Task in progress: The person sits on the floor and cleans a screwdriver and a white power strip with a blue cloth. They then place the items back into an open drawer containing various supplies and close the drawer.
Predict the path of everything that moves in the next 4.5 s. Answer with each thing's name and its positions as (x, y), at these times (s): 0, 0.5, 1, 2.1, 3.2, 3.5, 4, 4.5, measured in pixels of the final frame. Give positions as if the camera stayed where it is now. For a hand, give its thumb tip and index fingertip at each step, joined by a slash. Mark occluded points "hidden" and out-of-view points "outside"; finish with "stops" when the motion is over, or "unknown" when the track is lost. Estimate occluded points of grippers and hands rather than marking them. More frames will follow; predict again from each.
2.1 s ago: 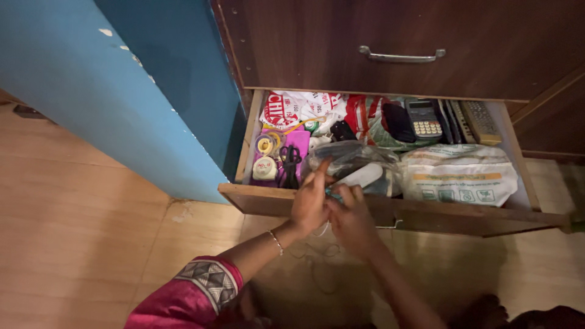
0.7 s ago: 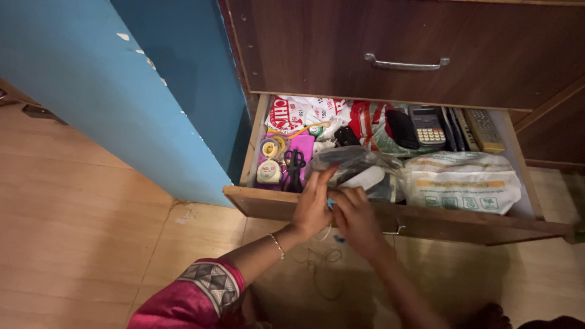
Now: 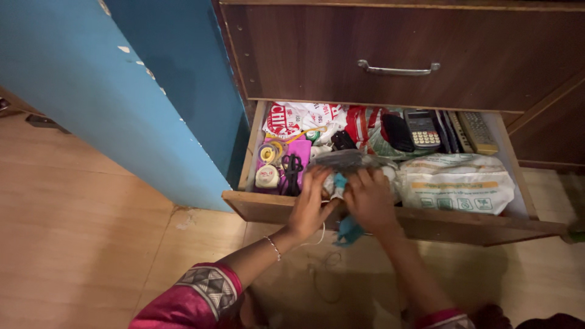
white power strip: (347, 182) (363, 186) (370, 181) (352, 163) (348, 153) (344, 149) (356, 158) (355, 156)
blue cloth: (347, 225) (371, 219) (373, 214) (353, 209) (354, 212) (354, 213) (359, 201) (356, 210)
left hand: (336, 202)/(329, 168) (341, 200)/(344, 183) (355, 183)/(345, 192) (339, 166)/(332, 190) (335, 161)/(332, 188) (326, 157)/(328, 180) (340, 164)/(336, 189) (337, 165)/(335, 181)
right hand: (346, 190)/(348, 180) (393, 170)/(399, 173) (395, 173)/(402, 167) (353, 180)/(356, 171) (350, 185)/(350, 171) (348, 186)/(342, 172) (367, 163)/(371, 148) (351, 178)/(347, 160)

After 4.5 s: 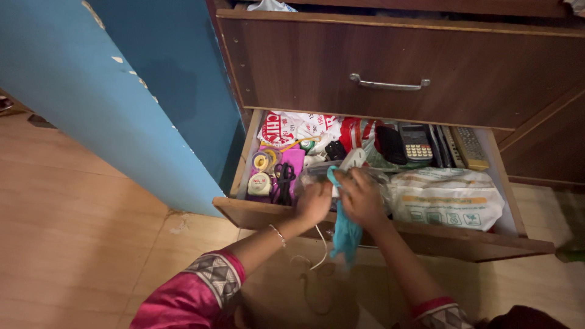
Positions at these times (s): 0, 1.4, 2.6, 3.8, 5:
white power strip: (346, 170) (367, 185) (335, 157) (335, 159) (361, 182)
blue cloth: (345, 224) (362, 216) (348, 225) (347, 225) (355, 221)
left hand: (329, 178)/(327, 194) (357, 208)/(343, 207) (321, 168)/(333, 181) (330, 171)/(338, 174) (356, 204)/(351, 194)
right hand: (342, 191)/(337, 173) (403, 161)/(389, 160) (342, 194)/(340, 184) (344, 191)/(344, 182) (384, 163)/(380, 166)

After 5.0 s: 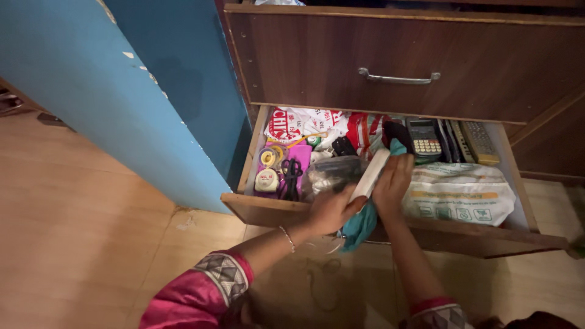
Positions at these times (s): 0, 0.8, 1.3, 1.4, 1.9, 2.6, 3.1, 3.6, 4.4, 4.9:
white power strip: (369, 177) (362, 169) (356, 189) (359, 190) (356, 170) (347, 164) (334, 143) (353, 145) (302, 134) (329, 161)
blue cloth: (363, 218) (352, 227) (355, 224) (358, 223) (343, 221) (321, 248) (339, 226) (338, 241) (395, 240) (510, 199)
left hand: (364, 200)/(359, 189) (351, 185)/(354, 185) (346, 204)/(346, 202) (349, 207)/(348, 201) (343, 187)/(344, 180) (335, 173)/(343, 172) (331, 153)/(341, 152) (350, 163)/(351, 153) (298, 144)/(306, 146) (324, 169)/(325, 165)
right hand: (392, 158)/(389, 161) (367, 166)/(368, 163) (366, 161)/(368, 158) (380, 153)/(379, 153) (375, 179)/(363, 171) (334, 220)/(328, 217) (342, 227)/(344, 219) (347, 213)/(342, 203) (469, 235)/(455, 223) (571, 151)/outside

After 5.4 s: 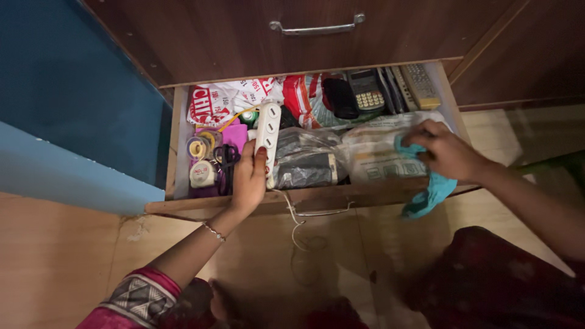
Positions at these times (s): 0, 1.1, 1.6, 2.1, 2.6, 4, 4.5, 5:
white power strip: (267, 139) (265, 135) (289, 143) (313, 215) (284, 201) (292, 231) (278, 182) (267, 164)
blue cloth: (431, 186) (459, 192) (450, 192) stops
left hand: (262, 147)/(264, 141) (258, 143)/(264, 139) (287, 170)/(285, 147) (292, 227)/(301, 201) (270, 205)/(269, 196) (280, 234)/(280, 216) (263, 196)/(254, 175) (249, 176)/(245, 159)
right hand: (419, 157)/(406, 142) (464, 156)/(458, 152) (300, 235)/(287, 209) (317, 185)/(310, 179) (294, 180)/(300, 173) (298, 205)/(303, 204) (294, 180)/(293, 192) (292, 188)/(283, 191)

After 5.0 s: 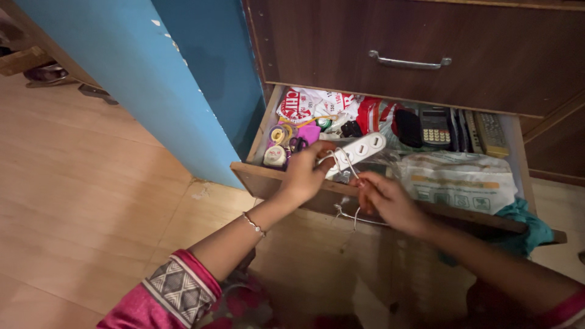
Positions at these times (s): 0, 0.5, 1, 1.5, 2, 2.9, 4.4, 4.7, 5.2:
white power strip: (351, 155) (353, 157) (373, 200) (359, 220) (352, 197) (349, 163) (352, 210) (350, 198) (345, 172)
left hand: (333, 160)/(334, 146) (337, 163)/(338, 151) (353, 192)/(362, 187) (350, 226)/(355, 196) (340, 208)/(345, 186) (341, 180)/(332, 159) (345, 226)/(350, 200) (337, 210)/(341, 183) (336, 187)/(333, 161)
right hand: (362, 184)/(352, 185) (358, 195)/(347, 194) (370, 212)/(364, 207) (367, 208)/(357, 195) (358, 188)/(358, 183) (353, 190)/(347, 187) (373, 203)/(364, 194) (361, 188)/(360, 187) (357, 186)/(347, 175)

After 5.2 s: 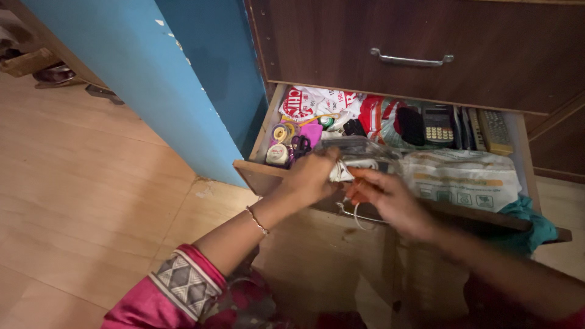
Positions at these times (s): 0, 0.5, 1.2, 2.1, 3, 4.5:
white power strip: (346, 170) (346, 158) (357, 202) (336, 171) (342, 162) (336, 167)
left hand: (338, 185)/(334, 160) (343, 182)/(336, 153) (349, 220)/(349, 193) (329, 190)/(321, 160) (344, 169)/(331, 158) (340, 181)/(334, 158)
right hand: (359, 184)/(348, 174) (358, 191)/(351, 184) (368, 213)/(359, 198) (355, 190)/(346, 175) (352, 198)/(345, 195) (356, 195)/(347, 175)

